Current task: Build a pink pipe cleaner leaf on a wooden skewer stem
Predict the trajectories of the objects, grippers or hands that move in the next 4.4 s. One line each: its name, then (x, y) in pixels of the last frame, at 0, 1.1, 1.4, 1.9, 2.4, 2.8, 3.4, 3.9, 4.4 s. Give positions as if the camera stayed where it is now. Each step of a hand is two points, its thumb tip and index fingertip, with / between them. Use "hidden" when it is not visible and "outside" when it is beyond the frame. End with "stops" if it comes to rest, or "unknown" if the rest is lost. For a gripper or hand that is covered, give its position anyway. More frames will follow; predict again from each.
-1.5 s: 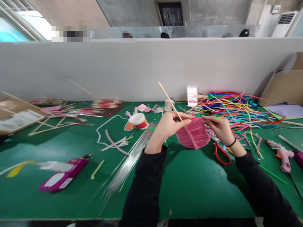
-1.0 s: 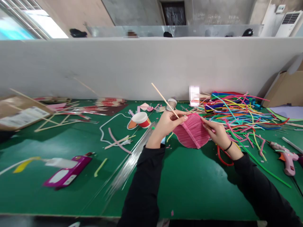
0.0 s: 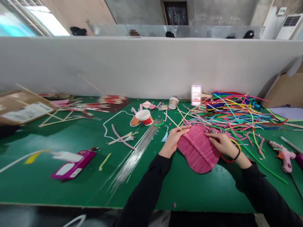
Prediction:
pink pipe cleaner leaf on wooden skewer: (197, 149) (197, 149) (197, 150) (197, 150) (197, 150) (197, 150) (195, 146) (195, 146) (195, 135)
left hand: (190, 130)/(191, 127) (190, 129)/(190, 126) (190, 129)/(190, 126) (190, 130)/(190, 126) (190, 130)/(190, 126) (190, 130)/(190, 127) (187, 128)/(187, 125) (186, 127)/(185, 124) (183, 124)/(184, 122)
right hand: (211, 139)/(204, 134) (215, 140)/(207, 137) (218, 144)/(207, 138) (216, 145)/(208, 138) (216, 143)/(207, 139) (217, 147)/(208, 139) (217, 138)/(217, 140) (216, 133)/(217, 137) (216, 129)/(218, 138)

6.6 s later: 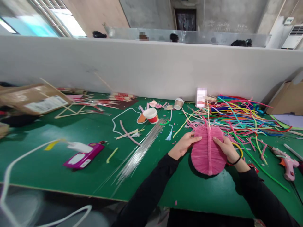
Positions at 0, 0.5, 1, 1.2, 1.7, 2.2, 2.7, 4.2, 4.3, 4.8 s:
pink pipe cleaner leaf on wooden skewer: (209, 150) (204, 153) (205, 170) (204, 170) (207, 169) (209, 171) (206, 137) (207, 138) (206, 138) (206, 140)
left hand: (204, 138)/(204, 134) (202, 133)/(203, 134) (211, 142)/(209, 136) (209, 140)/(208, 135) (204, 135)/(205, 134) (206, 138)/(206, 135) (192, 123)/(201, 128) (199, 133)/(200, 129) (199, 135)/(199, 130) (197, 132)/(198, 124)
right hand: (212, 137)/(211, 137) (210, 140)/(207, 140) (210, 139)/(210, 145) (210, 139)/(210, 144) (214, 137)/(213, 141) (213, 139)/(212, 142) (228, 128)/(225, 129) (226, 128)/(223, 130) (226, 129)/(223, 131) (226, 129)/(223, 133)

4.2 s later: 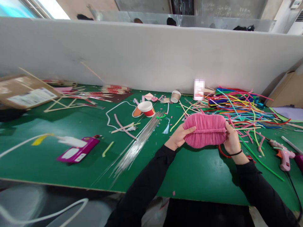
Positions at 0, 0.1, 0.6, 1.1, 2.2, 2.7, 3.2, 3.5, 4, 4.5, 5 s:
pink pipe cleaner leaf on wooden skewer: (205, 131) (204, 131) (203, 134) (200, 140) (205, 162) (205, 159) (204, 147) (201, 142) (201, 136) (206, 132) (209, 135)
left hand: (197, 127)/(197, 123) (197, 128)/(197, 123) (194, 125)/(196, 118) (197, 126)/(198, 121) (208, 136)/(205, 131) (206, 134)/(202, 130) (199, 128)/(196, 125) (195, 124)/(192, 122) (190, 119)/(188, 119) (202, 131)/(200, 125) (204, 134)/(201, 133)
right hand: (224, 121)/(221, 123) (224, 122)/(222, 124) (224, 122)/(221, 127) (222, 122)/(217, 130) (207, 133)/(214, 139) (206, 135)/(212, 138) (207, 136)/(209, 134) (207, 136)/(207, 136) (211, 131)/(212, 127) (213, 137)/(213, 127) (207, 135)/(211, 133)

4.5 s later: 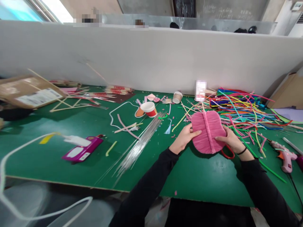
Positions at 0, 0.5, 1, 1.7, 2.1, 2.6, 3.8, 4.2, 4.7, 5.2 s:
pink pipe cleaner leaf on wooden skewer: (208, 132) (210, 136) (212, 134) (209, 147) (211, 138) (211, 137) (208, 125) (205, 121) (208, 148) (192, 143)
left hand: (204, 131)/(202, 125) (205, 134)/(203, 134) (206, 135)/(205, 127) (207, 139)/(208, 138) (204, 130)/(204, 132) (205, 132)/(204, 126) (193, 119)/(195, 119) (191, 118)/(193, 118) (201, 129)/(203, 125) (192, 125)/(192, 122)
right hand: (215, 138)/(214, 128) (209, 135)/(213, 133) (218, 128)/(226, 118) (213, 133)/(219, 132) (220, 128)/(223, 127) (219, 127)/(221, 130) (234, 123)/(221, 124) (226, 124)/(224, 126) (220, 128)/(218, 129) (211, 139)/(210, 136)

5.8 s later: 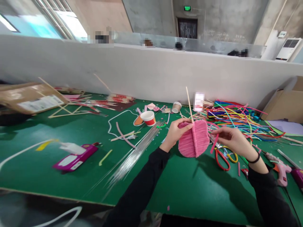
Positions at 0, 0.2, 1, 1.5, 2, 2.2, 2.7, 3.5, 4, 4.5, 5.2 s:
pink pipe cleaner leaf on wooden skewer: (194, 138) (197, 138) (204, 138) (204, 152) (200, 161) (200, 161) (203, 160) stops
long dark pink pipe cleaner: (217, 137) (224, 123) (218, 125) (215, 148) (206, 158) (204, 157) (209, 162) (216, 165) (222, 168) (224, 169) (211, 164)
left hand: (194, 124)/(193, 123) (199, 128)/(201, 123) (205, 133)/(208, 124) (197, 141)/(195, 140) (191, 156)/(194, 149) (192, 151)/(193, 146) (190, 156)/(194, 149) (191, 155)/(195, 145) (195, 155)/(204, 151) (206, 164)/(211, 160) (204, 161)/(210, 153)
right hand: (215, 139)/(211, 135) (226, 119)/(220, 114) (222, 124)/(217, 125) (206, 143)/(204, 142) (201, 158)/(198, 157) (204, 157)/(199, 156) (222, 163)/(212, 163) (237, 173)/(225, 169) (240, 175)/(226, 171) (232, 173)/(226, 173) (217, 167)/(209, 165)

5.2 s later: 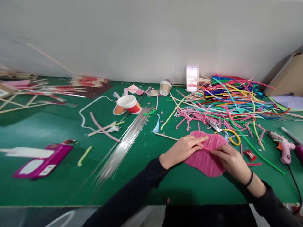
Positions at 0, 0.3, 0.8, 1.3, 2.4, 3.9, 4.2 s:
long dark pink pipe cleaner: (211, 151) (210, 152) (209, 152) (200, 149) (214, 155) (217, 152) (205, 128)
pink hot glue gun: (285, 147) (285, 147) (285, 147) (285, 147) (285, 147) (301, 146) (290, 142)
left hand: (203, 148)/(210, 140) (196, 146)/(201, 135) (192, 145)/(196, 139) (193, 145)/(198, 136) (184, 147)/(191, 138) (191, 143)/(195, 134) (182, 128)/(182, 120)
right hand: (218, 154)/(209, 152) (217, 154)/(209, 153) (213, 153)/(207, 152) (207, 152)/(200, 150) (228, 155)/(222, 150) (290, 145)/(302, 150) (266, 144)/(280, 147)

